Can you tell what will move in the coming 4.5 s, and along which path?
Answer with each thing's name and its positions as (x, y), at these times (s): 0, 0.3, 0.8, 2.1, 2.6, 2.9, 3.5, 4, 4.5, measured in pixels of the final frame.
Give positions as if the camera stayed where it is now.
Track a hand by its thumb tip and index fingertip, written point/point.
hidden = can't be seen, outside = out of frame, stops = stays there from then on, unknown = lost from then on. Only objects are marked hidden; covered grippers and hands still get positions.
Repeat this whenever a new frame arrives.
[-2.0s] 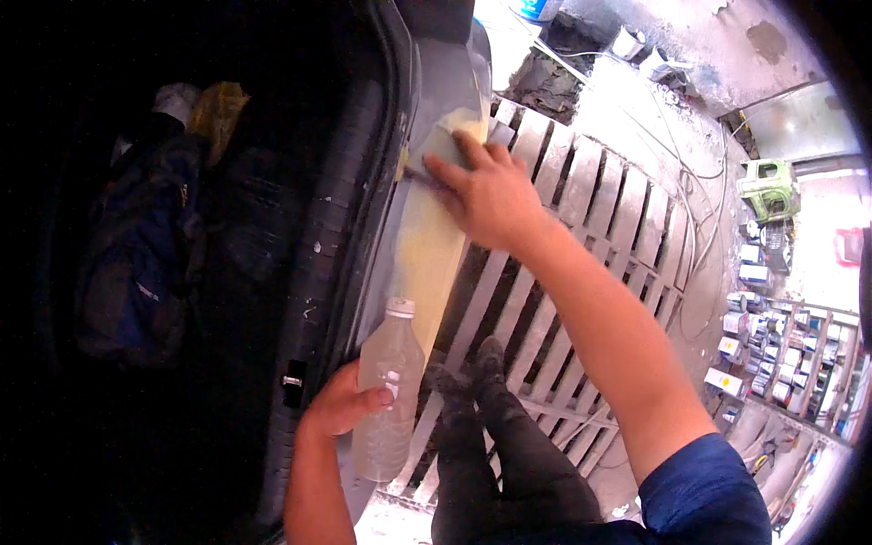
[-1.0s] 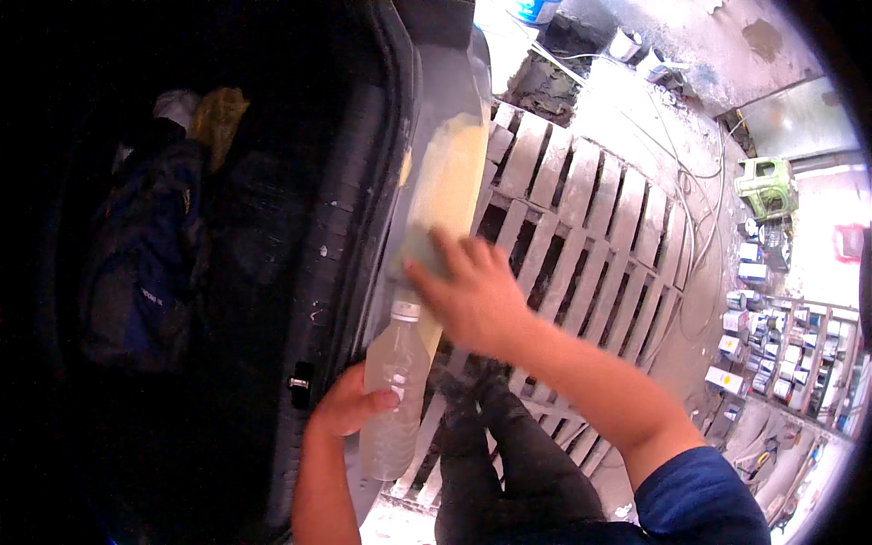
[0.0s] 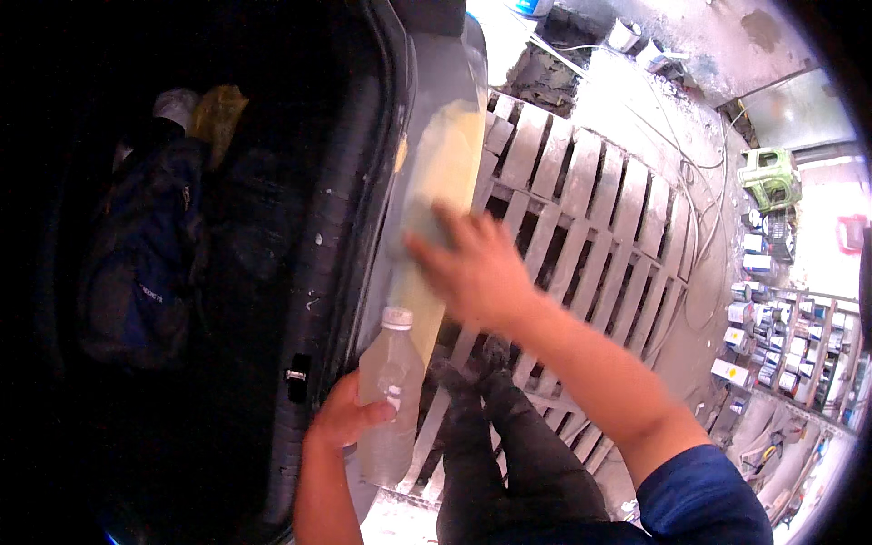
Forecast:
gray-green sanding block: (420, 232) (413, 307) (414, 335) (436, 280) (439, 279) (443, 159) (427, 214) (444, 142) (444, 133)
clear plastic water bottle: (390, 399) (382, 432) (379, 436) (390, 401) (397, 400) (395, 398) (402, 367) stops
left hand: (391, 411)/(395, 373) (383, 444)/(386, 407) (374, 448)/(382, 409) (386, 407)/(395, 379) (396, 404)/(403, 375) (395, 402)/(402, 376) (399, 361)/(410, 342) (405, 365)/(410, 342) (399, 369)/(406, 346)
right hand: (437, 271)/(416, 235) (432, 349)/(404, 318) (431, 372)/(404, 345) (444, 323)/(428, 287) (459, 319)/(432, 282) (458, 198)/(438, 160) (449, 247)/(419, 214) (460, 172)/(438, 137) (455, 167)/(436, 134)

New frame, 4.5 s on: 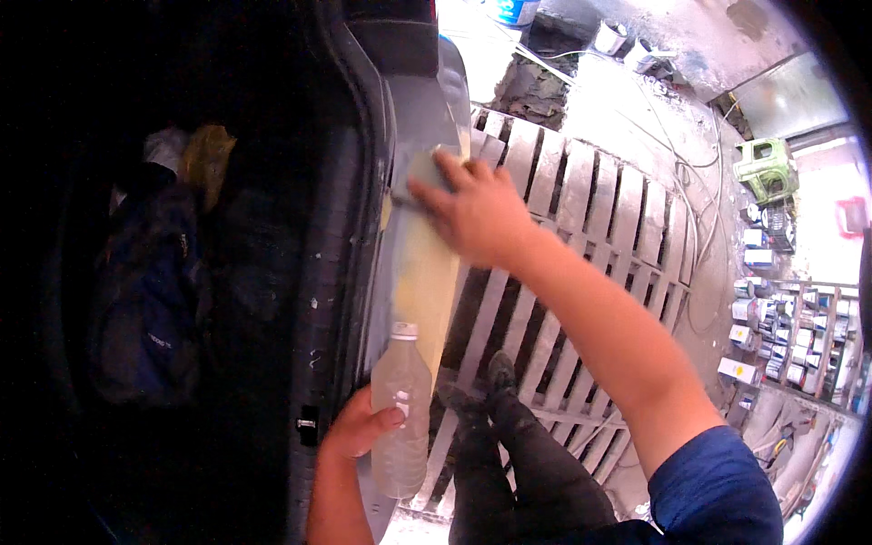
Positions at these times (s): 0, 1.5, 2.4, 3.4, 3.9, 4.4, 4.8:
gray-green sanding block: (426, 181) (434, 182) (416, 279) (444, 183) (454, 186) (460, 213) (473, 184)
right hand: (440, 216)/(418, 182) (430, 221)/(427, 178) (422, 323)/(402, 281) (443, 211)/(434, 171) (447, 226)/(446, 183) (451, 249)/(453, 206) (463, 215)/(465, 173)

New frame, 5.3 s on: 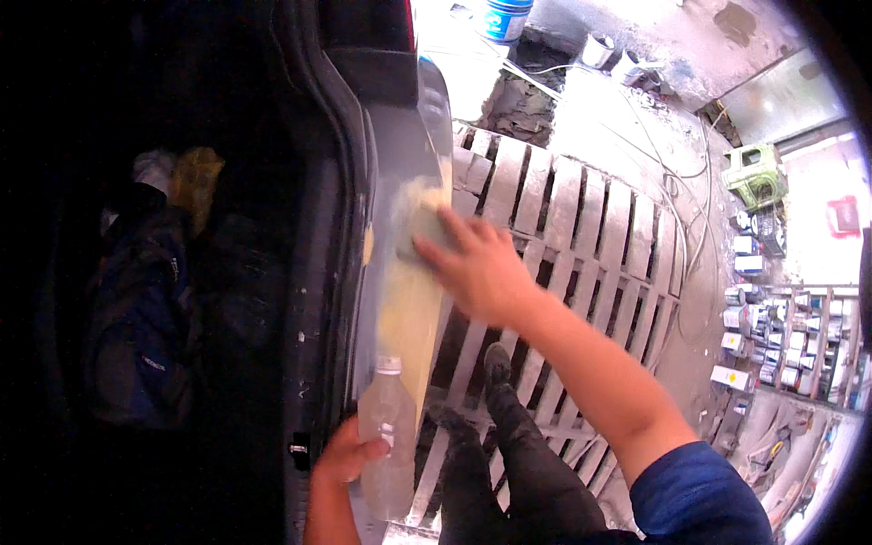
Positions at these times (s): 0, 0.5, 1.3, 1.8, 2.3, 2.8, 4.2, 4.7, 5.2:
gray-green sanding block: (426, 236) (426, 231) (414, 226) (417, 253) (404, 195) (402, 251) (409, 204) (409, 262) (406, 243)
clear plastic water bottle: (387, 439) (403, 391) (405, 382) (404, 383) (407, 380) (400, 397) (396, 428) stops
left hand: (384, 442)/(389, 415) (401, 388)/(402, 369) (405, 382)/(412, 361) (400, 383)/(406, 360) (402, 382)/(410, 355) (395, 400)/(401, 372) (388, 436)/(398, 404) (394, 433)/(401, 403) (400, 432)/(404, 403)
right hand: (445, 274)/(421, 239) (451, 274)/(419, 238) (441, 262)/(409, 227) (440, 277)/(410, 245) (430, 244)/(401, 211) (425, 285)/(392, 252) (422, 252)/(401, 220) (433, 289)/(402, 260) (428, 273)/(400, 240)

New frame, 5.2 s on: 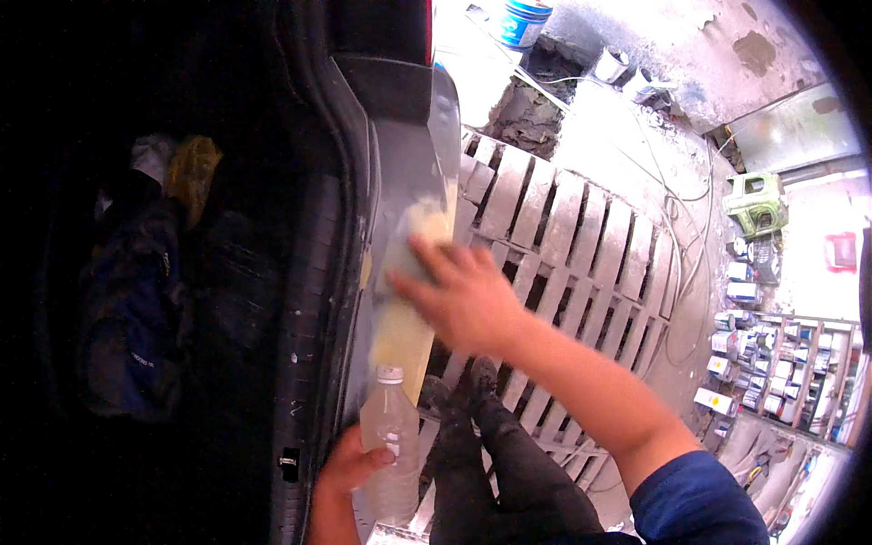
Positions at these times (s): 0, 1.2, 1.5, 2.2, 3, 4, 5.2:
gray-green sanding block: (403, 268) (432, 223) (432, 216) (426, 208) (414, 221) (408, 239) (409, 252)
right hand: (424, 300)/(398, 266) (452, 274)/(422, 241) (454, 258)/(424, 223) (444, 256)/(416, 219) (433, 268)/(408, 235) (424, 288)/(401, 250) (427, 291)/(402, 257)

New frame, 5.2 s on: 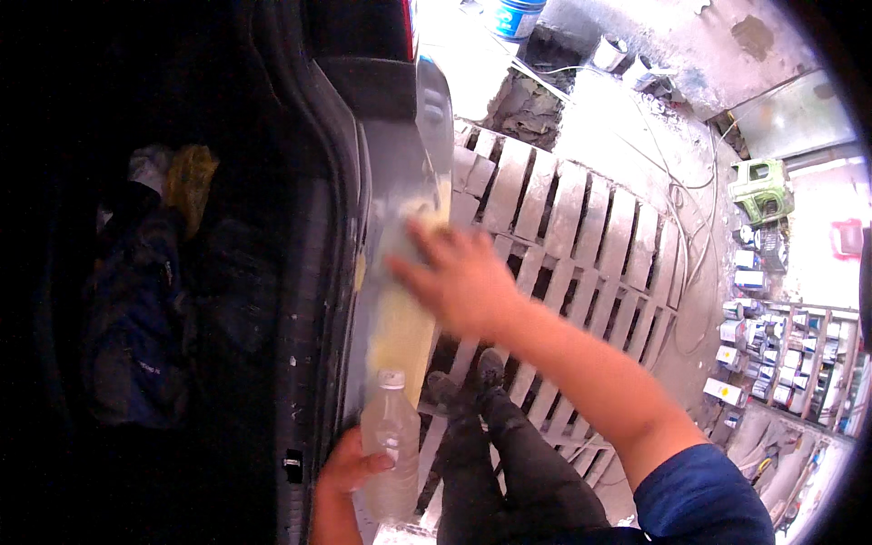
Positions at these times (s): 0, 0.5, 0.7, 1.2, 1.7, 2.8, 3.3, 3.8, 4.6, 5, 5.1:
gray-green sanding block: (403, 252) (420, 251) (424, 258) (420, 224) (428, 255) (409, 251) (398, 213) (405, 308) (423, 313) (422, 308) (424, 238)
right hand: (424, 291)/(396, 257) (442, 307)/(412, 272) (448, 295)/(416, 259) (446, 273)/(414, 242) (455, 283)/(421, 251) (428, 283)/(401, 248) (416, 265)/(391, 229) (430, 337)/(400, 304) (448, 336)/(417, 304) (448, 330)/(416, 302) (446, 285)/(414, 252)

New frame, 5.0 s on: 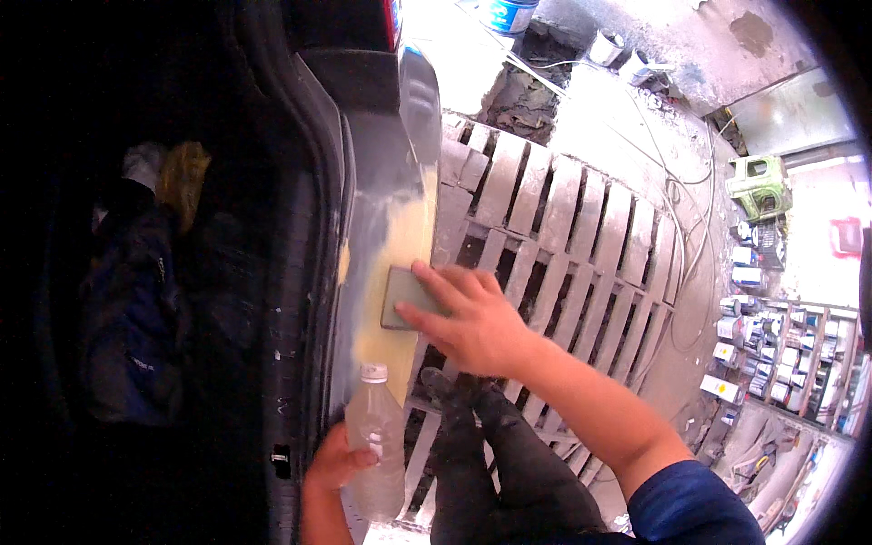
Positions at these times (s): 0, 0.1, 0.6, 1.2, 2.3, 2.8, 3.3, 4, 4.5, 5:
gray-green sanding block: (409, 298) (410, 227) (401, 231) (403, 336) (422, 275) (396, 352) (393, 397) (387, 297) (403, 278) (439, 231)
clear plastic water bottle: (375, 443) (375, 440) (375, 441) (374, 460) (374, 454) (359, 460) (367, 495) (362, 491) stops
left hand: (372, 454)/(380, 418) (372, 455)/(381, 418) (369, 455)/(377, 420) (373, 468)/(375, 436) (369, 456)/(375, 425) (350, 466)/(362, 434) (358, 501)/(364, 469) stops
right hand: (436, 321)/(402, 292) (433, 275)/(401, 241) (423, 298)/(392, 259) (425, 362)/(395, 329) (423, 320)/(415, 276) (407, 384)/(393, 350) (403, 418)/(387, 390) (387, 348)/(378, 313) (398, 326)/(397, 287) (426, 270)/(437, 229)

